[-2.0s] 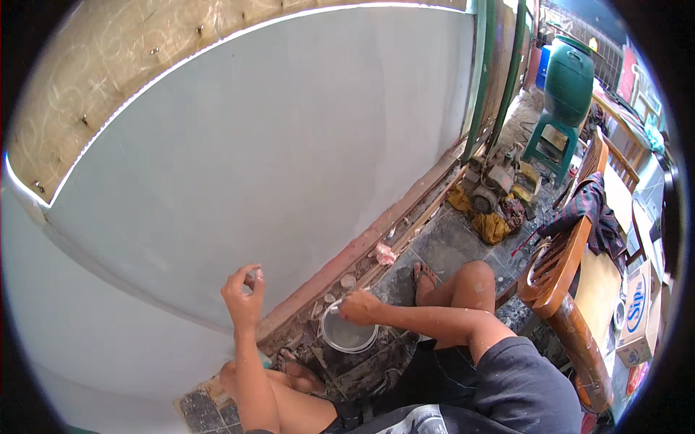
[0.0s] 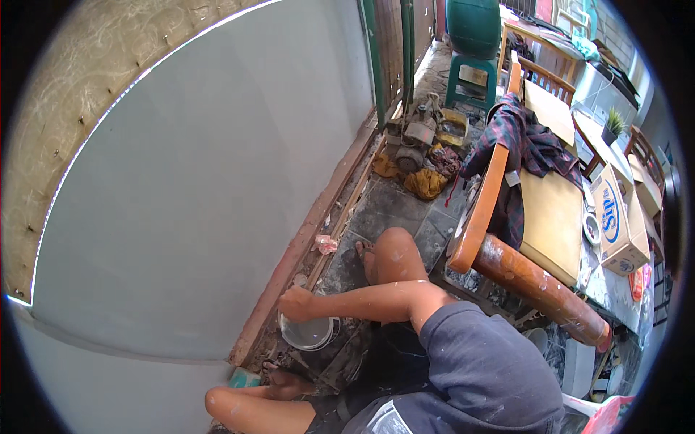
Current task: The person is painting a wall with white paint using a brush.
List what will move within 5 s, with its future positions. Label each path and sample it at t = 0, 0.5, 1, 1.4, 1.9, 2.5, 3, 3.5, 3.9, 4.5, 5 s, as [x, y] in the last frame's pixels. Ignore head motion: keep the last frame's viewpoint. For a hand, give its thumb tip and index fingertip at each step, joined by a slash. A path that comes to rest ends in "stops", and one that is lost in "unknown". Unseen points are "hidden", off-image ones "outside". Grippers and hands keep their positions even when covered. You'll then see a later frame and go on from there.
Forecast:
wide paintbrush with red-tipped handle: [301, 319] [308, 315] [307, 310] [126, 261] [106, 248] [72, 234] [67, 231] [126, 289] [59, 263] [55, 262] [48, 272]
right hand: [291, 317]/[293, 312] [324, 300]/[330, 299] [324, 310]/[334, 308] [154, 278]/[158, 280] [123, 269]/[126, 265] [93, 259]/[99, 255] [89, 251]/[95, 254] [148, 302]/[155, 304] [191, 253]/[201, 264] [189, 267]/[192, 267] [188, 276]/[191, 273]

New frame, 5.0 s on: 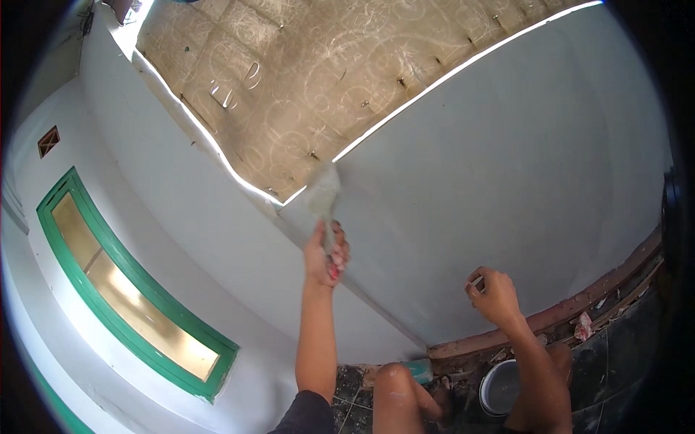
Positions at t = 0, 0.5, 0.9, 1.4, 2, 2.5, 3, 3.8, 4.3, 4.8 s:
wide paintbrush with red-tipped handle: [324, 200] [379, 269] [313, 211] [380, 270] [375, 223] [370, 226] [337, 198] [365, 190] [399, 247] [412, 231]
cigarette: [477, 281] [471, 291] [471, 292] [469, 293] [472, 291] [475, 290] [473, 293] [474, 292] [482, 295] hidden
left hand: [321, 222]/[338, 232] [364, 283]/[377, 290] [308, 233]/[322, 235] [367, 283]/[378, 290] [368, 249]/[381, 252] [357, 251]/[370, 254] [333, 225]/[348, 228] [363, 215]/[380, 220] [397, 273]/[414, 280] [417, 254]/[431, 261]
right hand: [468, 288]/[472, 286] [467, 299]/[468, 295] [470, 299]/[470, 295] [467, 300]/[468, 294] [467, 299]/[470, 294] [472, 297]/[476, 293] [468, 301]/[471, 295] [470, 298]/[474, 293] [478, 302]/[482, 298] [478, 308]/[487, 307]

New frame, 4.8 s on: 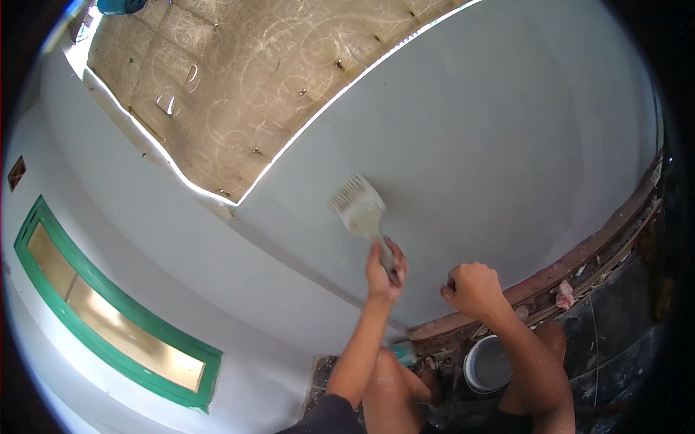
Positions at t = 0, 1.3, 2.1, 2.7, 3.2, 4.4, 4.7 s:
wide paintbrush with red-tipped handle: [364, 217] [383, 208] [361, 204] [308, 126] [387, 210] [328, 104] [376, 118]
left hand: [372, 240]/[388, 245] [465, 300]/[464, 329] [488, 350]/[487, 336] [491, 350]/[493, 336] [487, 356]/[490, 342] [485, 359]/[489, 346] [482, 360]/[487, 347]
right hand: [444, 289]/[454, 287] [394, 218]/[386, 202] [392, 220]/[371, 218] [350, 151]/[327, 148] [409, 211]/[399, 206] [357, 116]/[342, 108] [424, 152]/[406, 150]

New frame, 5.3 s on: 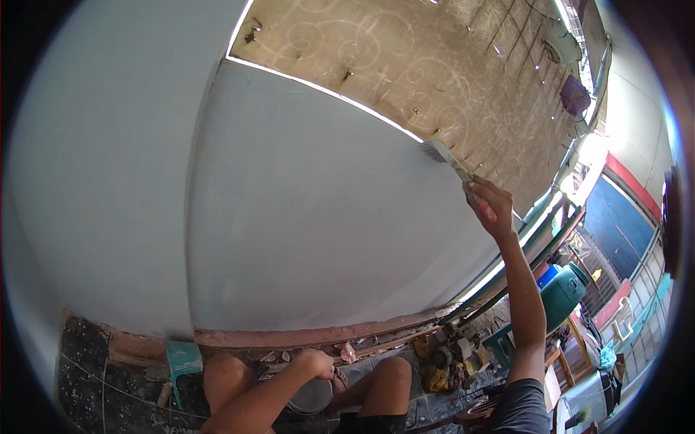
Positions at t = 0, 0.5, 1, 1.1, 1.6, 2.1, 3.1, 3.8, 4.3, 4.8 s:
wide paintbrush with red-tipped handle: [457, 167] [419, 221] [421, 256] [409, 279] [311, 388] [310, 382] [304, 396] [307, 397] [308, 398] [302, 390]
left hand: [330, 380]/[323, 371] [340, 388]/[327, 373] [337, 389]/[332, 380] [334, 384]/[332, 369] [281, 358]/[272, 355] [275, 355]/[272, 352] [283, 359]/[274, 352] [294, 358]/[285, 351] [301, 357]/[291, 351] [307, 364]/[299, 356]
right hand: [469, 198]/[470, 189] [431, 252]/[428, 244] [427, 275]/[431, 268] [424, 293]/[427, 288] [314, 384]/[316, 379] [314, 379]/[316, 375] [308, 396]/[306, 392] [317, 398]/[315, 397] [318, 398]/[317, 398] [313, 398]/[309, 393]

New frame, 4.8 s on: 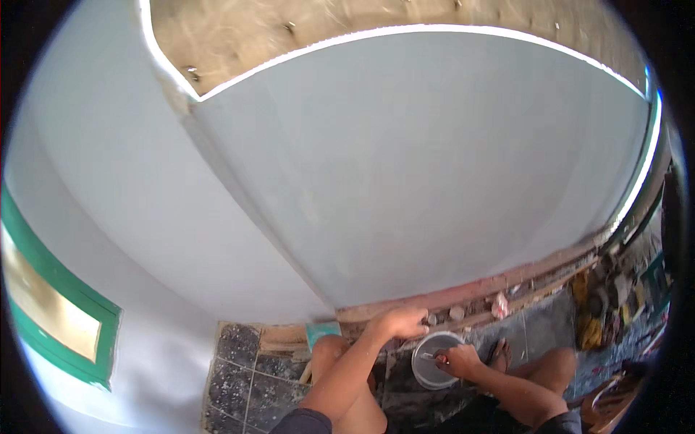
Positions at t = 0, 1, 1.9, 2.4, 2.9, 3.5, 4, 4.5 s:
thin dark strip: hidden hidden hidden hidden [302, 51] [320, 9] outside outside
left hand: [427, 332]/[423, 322] [425, 331]/[421, 319] [275, 53]/[266, 53] [279, 66]/[271, 62] [254, 55]/[256, 56] outside outside outside
right hand: [441, 366]/[439, 360] [441, 358]/[442, 354] [430, 357]/[437, 352] [429, 362]/[433, 357] stops

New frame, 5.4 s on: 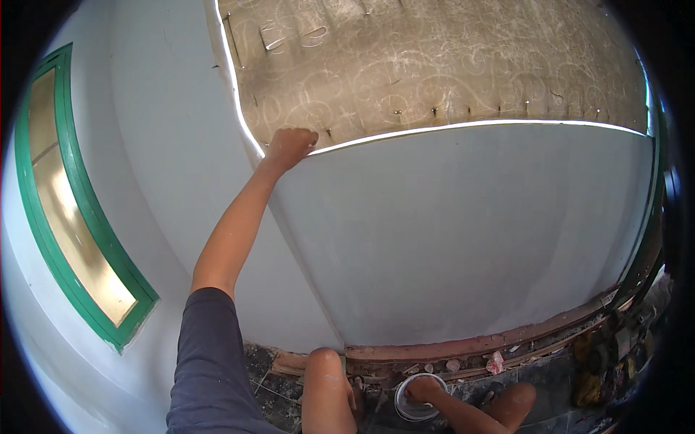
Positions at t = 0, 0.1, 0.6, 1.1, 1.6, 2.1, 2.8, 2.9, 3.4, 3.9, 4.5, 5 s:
wide paintbrush with red-tipped handle: [408, 395] [410, 395] [411, 397] [409, 397] [409, 397] [412, 400] [411, 399] [414, 400] [420, 384] [425, 388] [423, 388] [411, 398]
cigarette: hidden hidden hidden hidden hidden hidden [381, 318] [389, 316] [384, 308] [382, 315] [350, 275] [292, 175]
left hand: [309, 145]/[308, 145] [310, 139]/[308, 138] [305, 154]/[301, 152] [319, 151]/[315, 147] [312, 142]/[311, 139] [263, 125]/[257, 117] [395, 321]/[395, 319] [395, 316]/[394, 316] [387, 309]/[389, 302] [386, 314]/[388, 310] [358, 273]/[355, 272] [306, 171]/[298, 174]
right hand: [406, 396]/[413, 394] [407, 397]/[414, 394] [412, 399]/[416, 396] [409, 399]/[414, 396] [411, 400]/[414, 395] [414, 404]/[417, 400] [411, 398]/[418, 397] [415, 403]/[416, 402] [422, 388]/[424, 388] [422, 393]/[425, 392] [420, 388]/[429, 389] [411, 400]/[416, 398]

